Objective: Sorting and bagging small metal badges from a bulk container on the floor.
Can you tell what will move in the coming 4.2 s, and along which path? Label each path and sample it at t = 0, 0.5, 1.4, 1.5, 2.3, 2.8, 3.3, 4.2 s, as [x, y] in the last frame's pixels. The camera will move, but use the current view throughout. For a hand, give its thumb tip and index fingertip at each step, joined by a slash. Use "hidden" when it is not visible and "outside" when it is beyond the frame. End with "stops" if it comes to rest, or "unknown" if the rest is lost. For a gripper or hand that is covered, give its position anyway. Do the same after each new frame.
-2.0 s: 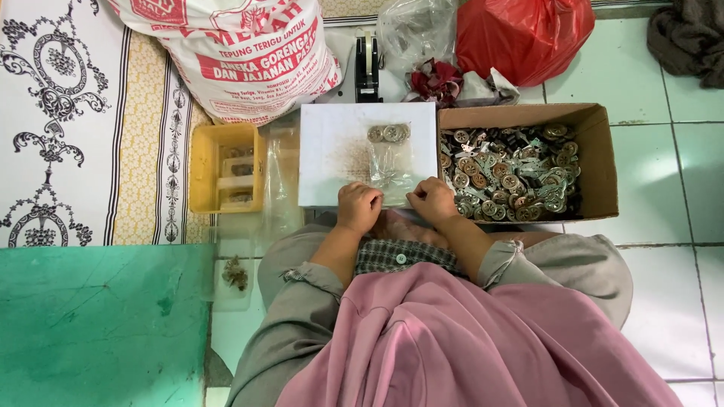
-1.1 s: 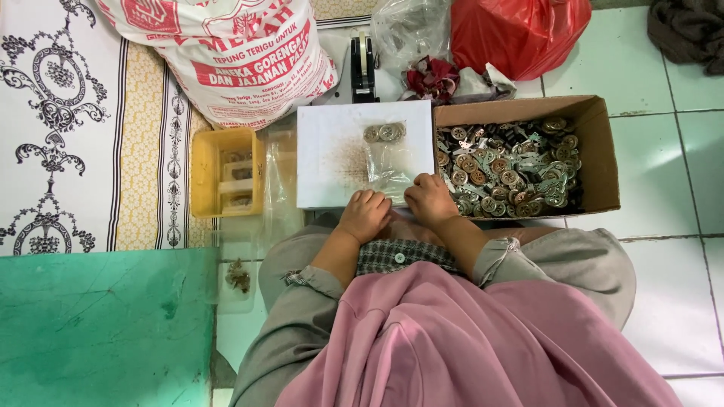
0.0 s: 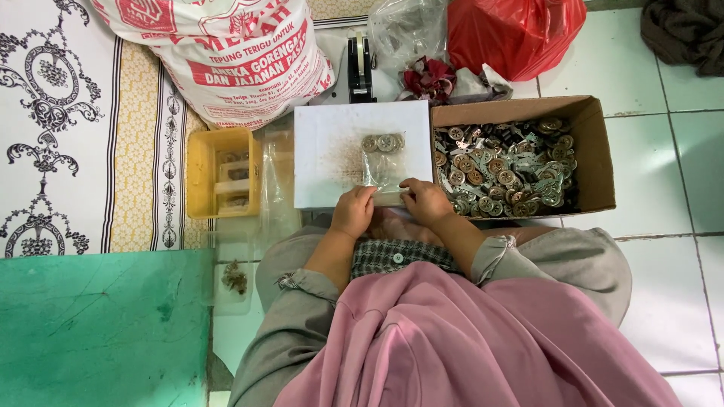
small clear plastic bag of metal badges: [385, 163] [383, 163] [385, 168] [385, 167] [384, 167] [385, 171] [382, 182] [385, 180]
left hand: [371, 198]/[376, 190] [382, 207]/[379, 203] [376, 198]/[375, 193] [375, 196]/[373, 187] [374, 194]/[377, 191] [374, 194]/[374, 195] [377, 204]/[372, 204] [388, 202]/[389, 195]
right hand: [404, 198]/[402, 186] [404, 197]/[402, 191] [401, 197]/[400, 190] [401, 192]/[399, 185] [401, 190]/[399, 186] [398, 200]/[402, 196] [399, 200]/[401, 202] [400, 192]/[405, 193]

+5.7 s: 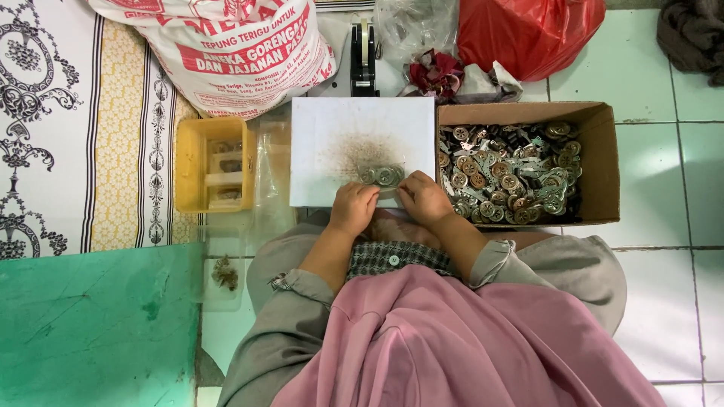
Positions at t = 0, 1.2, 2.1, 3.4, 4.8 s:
left hand: [378, 193]/[378, 190] [390, 216]/[391, 185] [384, 222]/[393, 189] [394, 222]/[396, 189] [390, 215]/[396, 182]
right hand: [400, 191]/[401, 189] [401, 184]/[410, 174] [384, 81]/[386, 81] [381, 81]/[382, 80] [393, 95]/[398, 85]

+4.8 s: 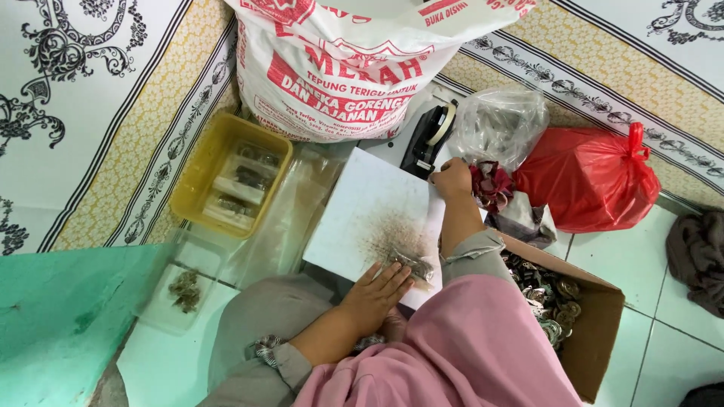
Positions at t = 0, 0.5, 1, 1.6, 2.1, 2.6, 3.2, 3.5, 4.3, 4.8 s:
small clear plastic bag of metal badges: [409, 266] [415, 257] [417, 259] [423, 256] [422, 255] [422, 257] [418, 254] [422, 257] [421, 268] [426, 268]
left hand: [389, 307]/[410, 280] [391, 296]/[417, 270] [396, 300]/[419, 274] [403, 286]/[425, 271] [405, 289]/[426, 271] [408, 285]/[423, 270] [406, 285]/[423, 269] [407, 285]/[422, 272] [411, 280]/[404, 269] [411, 278]/[413, 254]
right hand: [434, 179]/[443, 172] [455, 237]/[472, 232] [428, 272]/[439, 262] [434, 268]/[443, 260] [439, 266]/[445, 262] [444, 264]/[458, 258] [435, 253]/[454, 251] [445, 248]/[453, 255] [434, 274]/[449, 252] [434, 279]/[446, 260]

